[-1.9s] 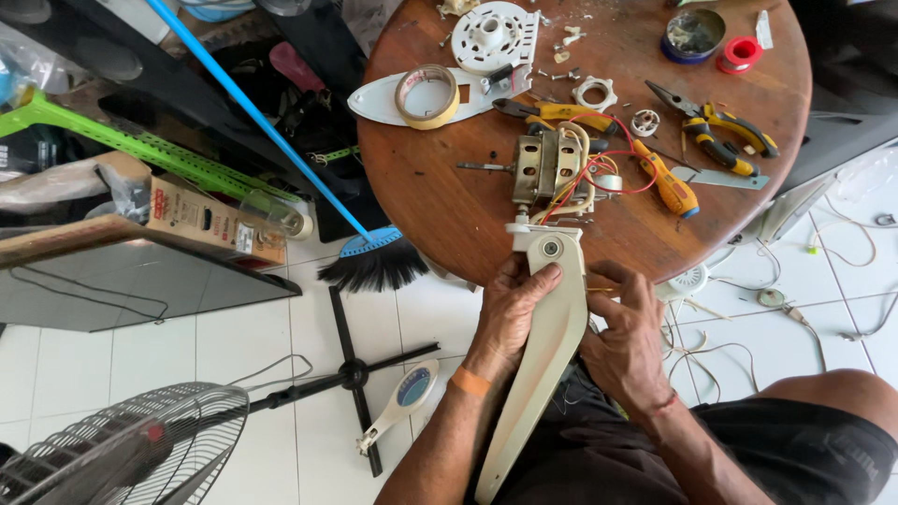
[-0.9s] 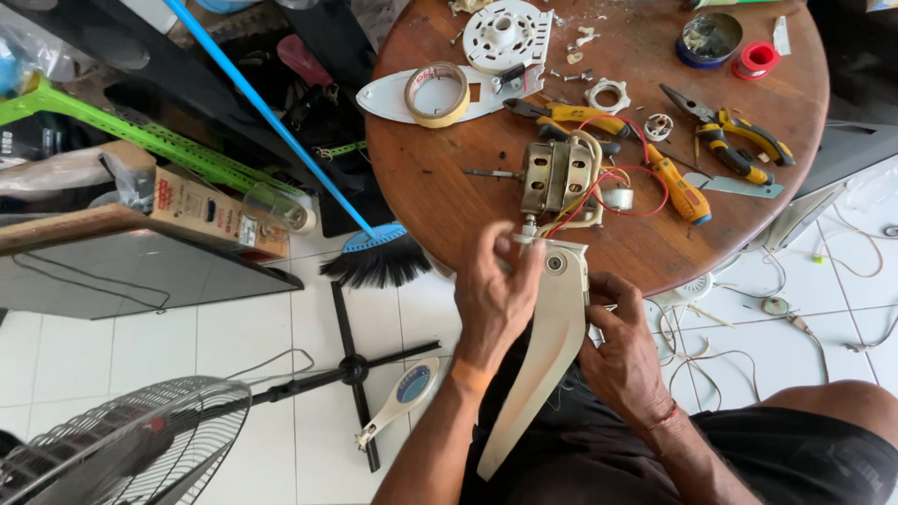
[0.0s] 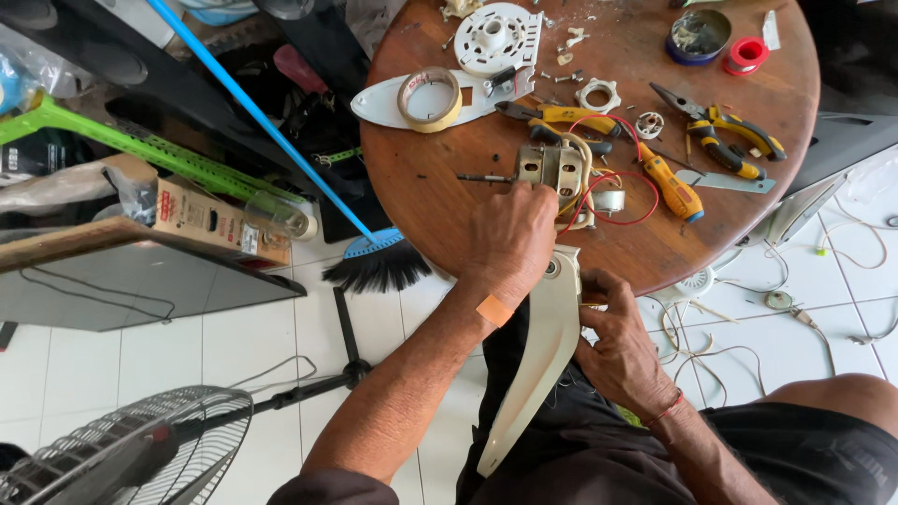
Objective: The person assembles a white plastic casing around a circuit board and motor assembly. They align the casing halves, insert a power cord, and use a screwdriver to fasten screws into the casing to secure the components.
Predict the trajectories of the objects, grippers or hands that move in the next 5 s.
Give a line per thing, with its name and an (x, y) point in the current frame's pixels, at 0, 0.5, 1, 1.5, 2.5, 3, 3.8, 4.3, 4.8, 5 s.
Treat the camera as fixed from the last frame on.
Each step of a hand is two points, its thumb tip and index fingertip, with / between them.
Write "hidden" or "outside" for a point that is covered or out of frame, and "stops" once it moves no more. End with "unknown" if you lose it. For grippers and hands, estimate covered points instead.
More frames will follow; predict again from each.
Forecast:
white plastic casing with circuit board: (542, 353) (540, 353) (536, 356) (533, 354) (527, 332) (481, 353) (463, 314) (463, 301) (470, 296) (472, 296)
metal fan motor: (553, 173) (556, 172) (548, 173) (545, 171) (544, 180) (543, 181) (548, 170) (535, 168) stops
left hand: (543, 225)/(538, 217) (561, 233)/(542, 220) (540, 245)/(532, 205) (533, 238)/(531, 203) (579, 353)/(513, 273) (482, 350)/(488, 278) (448, 337)/(478, 276) (447, 335)/(475, 272) (451, 331)/(478, 270) (453, 330)/(478, 272)
right hand: (552, 327)/(554, 319) (552, 323)/(559, 315) (549, 335)/(555, 326) (543, 330)/(553, 322) (549, 332)/(547, 320) (536, 250)/(530, 249) (534, 241)/(531, 243) (504, 226)/(490, 226) (504, 224)/(515, 235) (502, 222)/(512, 236)

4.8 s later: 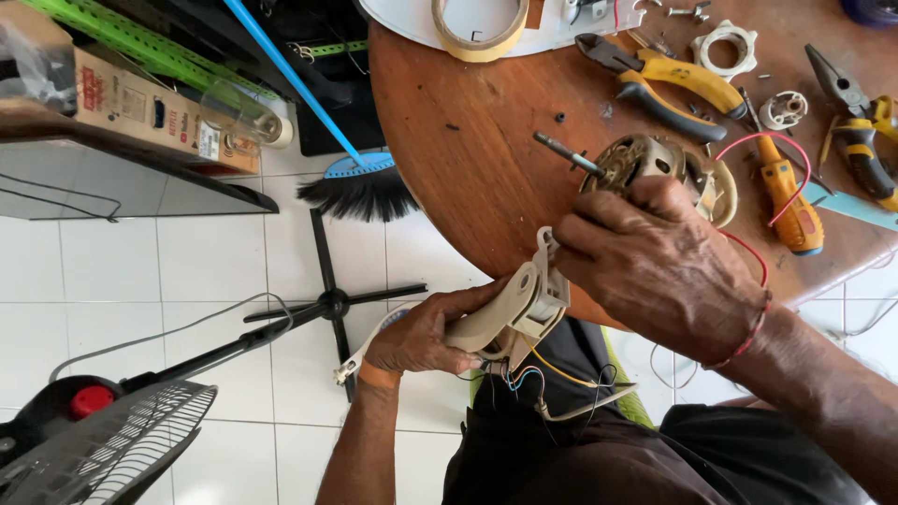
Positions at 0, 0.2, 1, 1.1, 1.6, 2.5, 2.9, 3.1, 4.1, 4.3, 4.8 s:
white plastic casing with circuit board: (505, 317) (507, 318) (485, 339) (480, 341) (481, 347) (502, 374) (562, 419) (578, 420) (590, 407) (588, 406) (595, 415)
metal fan motor: (648, 171) (646, 168) (642, 158) (642, 152) (644, 153) (635, 142) (644, 167) stops
left hand: (478, 363)/(517, 280) (481, 365)/(516, 281) (467, 347)/(494, 284) (463, 349)/(494, 284) (468, 353)/(496, 288) (494, 374)/(514, 303) (564, 407)/(565, 320) (586, 419)/(577, 327) (593, 419)/(580, 334) stops
right hand: (576, 245)/(587, 262) (577, 243)/(584, 262) (569, 225)/(570, 245) (557, 224)/(573, 228) (589, 238)/(575, 245) (580, 236)/(560, 231) (600, 418)/(589, 371) (601, 427)/(589, 378) (607, 427)/(596, 406) (600, 428)/(622, 382) (616, 437)/(599, 419)

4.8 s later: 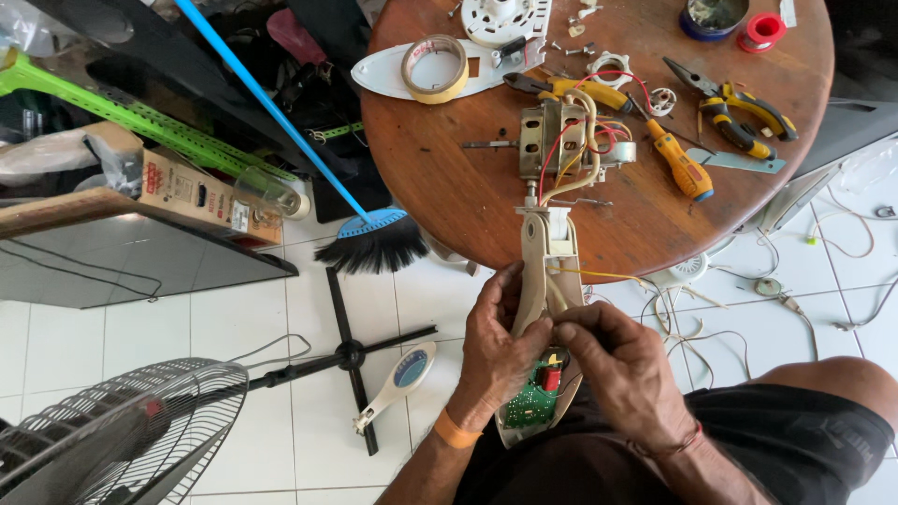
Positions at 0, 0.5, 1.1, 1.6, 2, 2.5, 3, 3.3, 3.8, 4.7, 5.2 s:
white plastic casing with circuit board: (547, 323) (551, 322) (559, 321) (558, 321) (548, 328) (546, 336) (544, 334) (546, 333) (550, 333) (550, 331) (570, 314)
metal fan motor: (556, 143) (556, 143) (556, 143) (556, 143) (556, 143) (556, 143) (556, 143) (556, 143) (556, 143) (556, 143) (560, 119)
white power cord: hidden hidden hidden (612, 345) (620, 354) (631, 362) (646, 372) (656, 380) stops
left hand: (544, 321)/(527, 263) (549, 326)/(522, 255) (567, 321)/(524, 253) (581, 323)/(565, 262) (562, 320)/(561, 282) (553, 322)/(557, 270) (548, 324)/(558, 274) (549, 329)/(560, 279) (562, 327)/(561, 274) (559, 316)/(566, 273) (574, 268)/(583, 228)
right hand: (562, 332)/(553, 328) (576, 362)/(555, 339) (567, 369)/(570, 353) (626, 357)/(611, 326) (594, 384)/(580, 354) (574, 339)/(582, 310) (577, 351)/(567, 331) (596, 298)/(594, 273) (575, 359)/(560, 342) (602, 339)/(595, 319) (725, 331)/(675, 282)

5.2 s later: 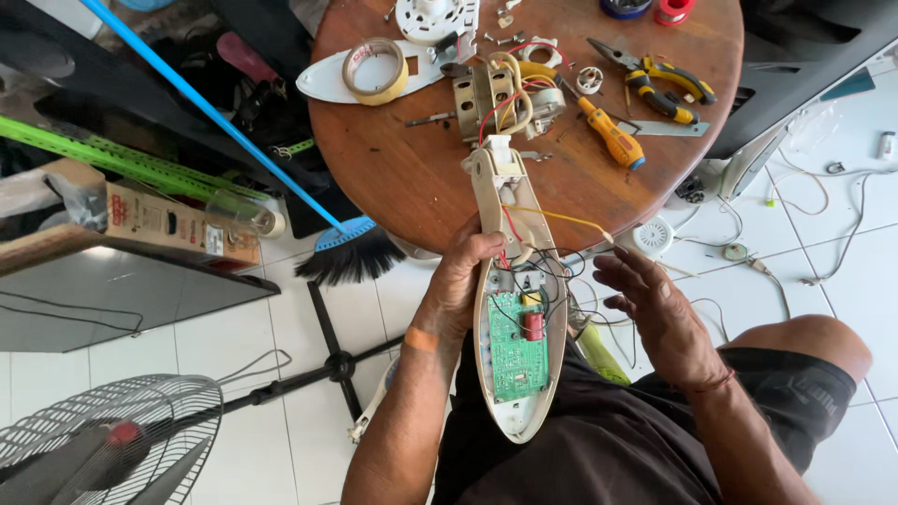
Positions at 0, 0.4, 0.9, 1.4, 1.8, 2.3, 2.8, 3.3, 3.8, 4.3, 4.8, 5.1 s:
white plastic casing with circuit board: (516, 288) (504, 269) (514, 268) (528, 269) (523, 270) (522, 272) (523, 281) (520, 281) (516, 269) stops
metal fan motor: (488, 104) (485, 81) (485, 89) (487, 91) (483, 98) stops
white power cord: (589, 317) (585, 324) (638, 274) (623, 291) (623, 291) (627, 288) (596, 305) (591, 312) (588, 317) (583, 319) (583, 319) hidden
left hand: (512, 242)/(520, 204) (473, 205)/(488, 186) (499, 223)/(510, 201) (505, 232)/(514, 213) (509, 241)/(498, 188) (493, 266)/(459, 204) (617, 395)/(587, 321) (592, 359)/(558, 285) (461, 258)/(458, 240) (480, 264)/(479, 229) (486, 270)/(488, 261) (488, 267)/(486, 260)
right hand: (663, 286)/(619, 248) (589, 329)/(570, 274) (648, 284)/(642, 280) (684, 226)/(650, 197) (680, 200)/(662, 180) (585, 317)/(563, 292) (638, 272)/(624, 239) (614, 229)/(621, 213) (590, 290)/(600, 268) (566, 306)/(570, 290) (556, 268)/(568, 183) (553, 309)/(573, 246)

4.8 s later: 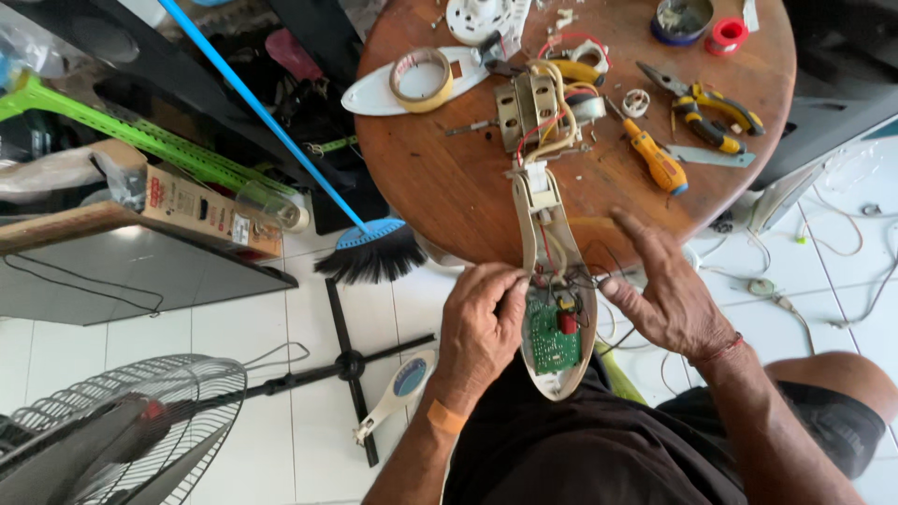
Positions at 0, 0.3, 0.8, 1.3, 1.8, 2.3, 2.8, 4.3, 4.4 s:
left hand: (526, 280)/(528, 271) (526, 277)/(525, 270) (547, 292)/(553, 276) (536, 280)/(541, 245) (547, 268)/(562, 238) (546, 296)/(565, 230) (554, 268)/(559, 247) (535, 295)/(541, 249) (535, 302)/(542, 253)
right hand: (595, 284)/(612, 201) (588, 324)/(612, 264) (569, 300)/(566, 267) (563, 293)/(543, 274) (601, 293)/(609, 258) (569, 306)/(572, 279) (567, 267)/(566, 249) (543, 297)/(544, 254) (548, 300)/(545, 255)

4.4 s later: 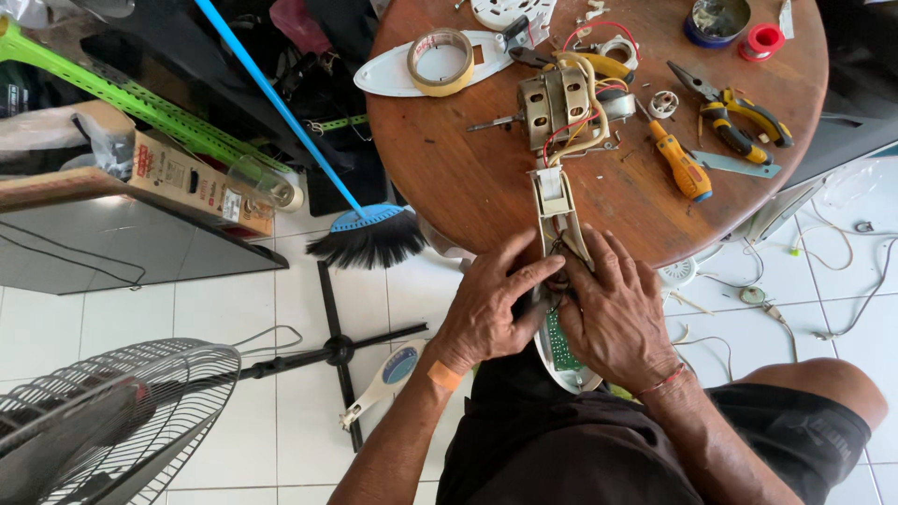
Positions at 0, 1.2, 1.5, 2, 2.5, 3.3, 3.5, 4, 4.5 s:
left hand: (552, 304)/(566, 255) (547, 254)/(535, 204) (549, 251)/(539, 204) (550, 258)/(518, 210) (557, 247)/(529, 219) (559, 250)/(542, 212) (552, 256)/(541, 220) (543, 228)/(546, 199) (548, 214)/(529, 185)
right hand: (564, 303)/(564, 256) (569, 291)/(560, 248) (564, 290)/(555, 239) (562, 281)/(558, 249) (573, 295)/(567, 255) (564, 291)/(563, 246) (566, 295)/(570, 256) (569, 311)/(578, 258) (578, 395)/(642, 316)

